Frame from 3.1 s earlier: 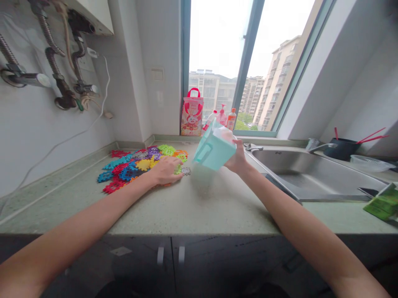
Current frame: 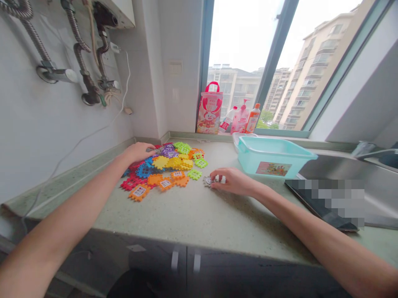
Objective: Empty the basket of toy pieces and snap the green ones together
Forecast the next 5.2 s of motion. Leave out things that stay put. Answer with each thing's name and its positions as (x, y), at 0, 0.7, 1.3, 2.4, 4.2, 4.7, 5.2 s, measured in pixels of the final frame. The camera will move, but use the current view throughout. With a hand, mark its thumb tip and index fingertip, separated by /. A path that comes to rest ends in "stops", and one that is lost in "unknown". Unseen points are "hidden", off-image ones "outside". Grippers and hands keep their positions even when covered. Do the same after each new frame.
gray toy piece: (208, 181) (189, 185) hidden (171, 180) stops
green square toy piece: (195, 175) (195, 175) (205, 176) (209, 175) (203, 188) stops
left hand: (157, 152)/(156, 149) (188, 193)/(184, 187) (194, 173)/(198, 164) (195, 147)/(189, 145) (200, 146)/(195, 145) (201, 142)/(204, 142) (187, 150)/(184, 147)
right hand: (211, 185)/(210, 183) (204, 186)/(196, 174) (204, 174)/(202, 168) (206, 175)/(202, 168) (218, 153)/(214, 151) (222, 151)/(218, 149) (219, 153)/(216, 150)

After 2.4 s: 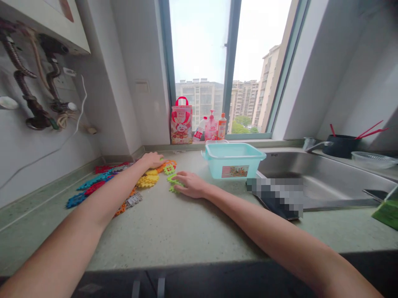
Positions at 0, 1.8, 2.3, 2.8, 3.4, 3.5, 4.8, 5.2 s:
orange toy piece: (169, 165) (169, 165) (169, 165) (169, 165) (179, 168) (180, 168) (178, 178) (176, 176)
green square toy piece: (175, 188) (169, 204) stops
left hand: (168, 161)/(164, 159) (173, 159)/(170, 158) (173, 155)/(177, 154) (161, 164)/(159, 161) unknown
right hand: (174, 188)/(171, 181) (187, 164)/(184, 162) (190, 161)/(188, 160) (188, 164)/(186, 161) (190, 161)/(186, 161) (190, 161)/(187, 161) (188, 168)/(184, 168) (180, 176)/(176, 177)

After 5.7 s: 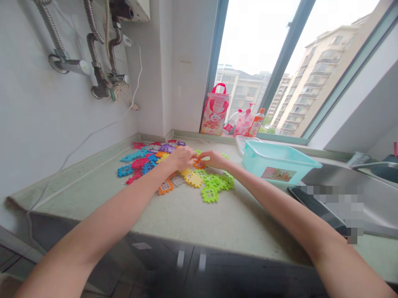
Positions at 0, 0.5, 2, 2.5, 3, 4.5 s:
orange toy piece: (199, 164) hidden (194, 160) (193, 162) (196, 158) (183, 149)
left hand: (192, 158)/(197, 159) (199, 165)/(199, 165) (195, 167)/(189, 166) (196, 161)/(190, 162) (199, 164)/(198, 164) (201, 176)/(203, 172)
right hand: (200, 160)/(197, 159) (206, 157)/(203, 156) (252, 175)/(244, 171) unknown

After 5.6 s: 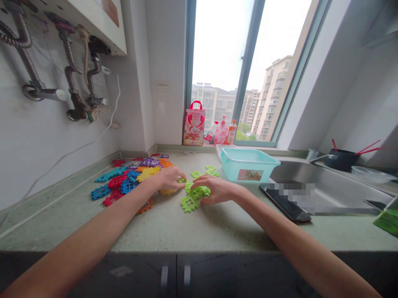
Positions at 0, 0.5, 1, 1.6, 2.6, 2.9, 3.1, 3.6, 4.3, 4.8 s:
green toy piece: (203, 191) (203, 189) (203, 189) (205, 182) (205, 183) hidden hidden hidden (208, 187) (208, 187)
left hand: (185, 186)/(187, 182) (184, 186)/(186, 183) (184, 186)/(186, 183) (184, 185)/(186, 182) (185, 185)/(188, 180) (197, 177)/(202, 151) (201, 204)/(222, 172) (202, 186)/(219, 171) (172, 185)/(169, 189) (179, 194)/(180, 190)
right hand: (202, 202)/(190, 191) (200, 198)/(191, 189) (200, 196)/(192, 190) (199, 188)/(195, 180) (200, 189)/(198, 184) (192, 191)/(195, 154) (183, 215)/(178, 171) (201, 187)/(180, 173) (211, 175)/(218, 182) (208, 181)/(205, 177)

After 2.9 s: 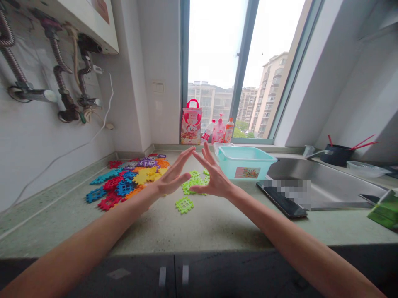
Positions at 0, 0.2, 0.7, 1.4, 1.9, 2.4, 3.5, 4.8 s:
green square toy piece: (184, 204) (184, 204) (184, 204) (184, 204) (184, 204) (184, 204) (182, 180) (182, 180)
left hand: (193, 177)/(198, 150) (196, 204)/(218, 171) (198, 186)/(216, 170) (169, 185)/(166, 190) (176, 194)/(177, 190) (177, 211)/(185, 202) (182, 184)/(180, 176) (179, 185)/(176, 180)
right hand: (188, 191)/(191, 153) (180, 216)/(173, 171) (197, 187)/(176, 173) (209, 174)/(216, 181) (205, 180)/(202, 176) (197, 188)/(200, 181) (200, 189)/(207, 184) (200, 191)/(198, 182)

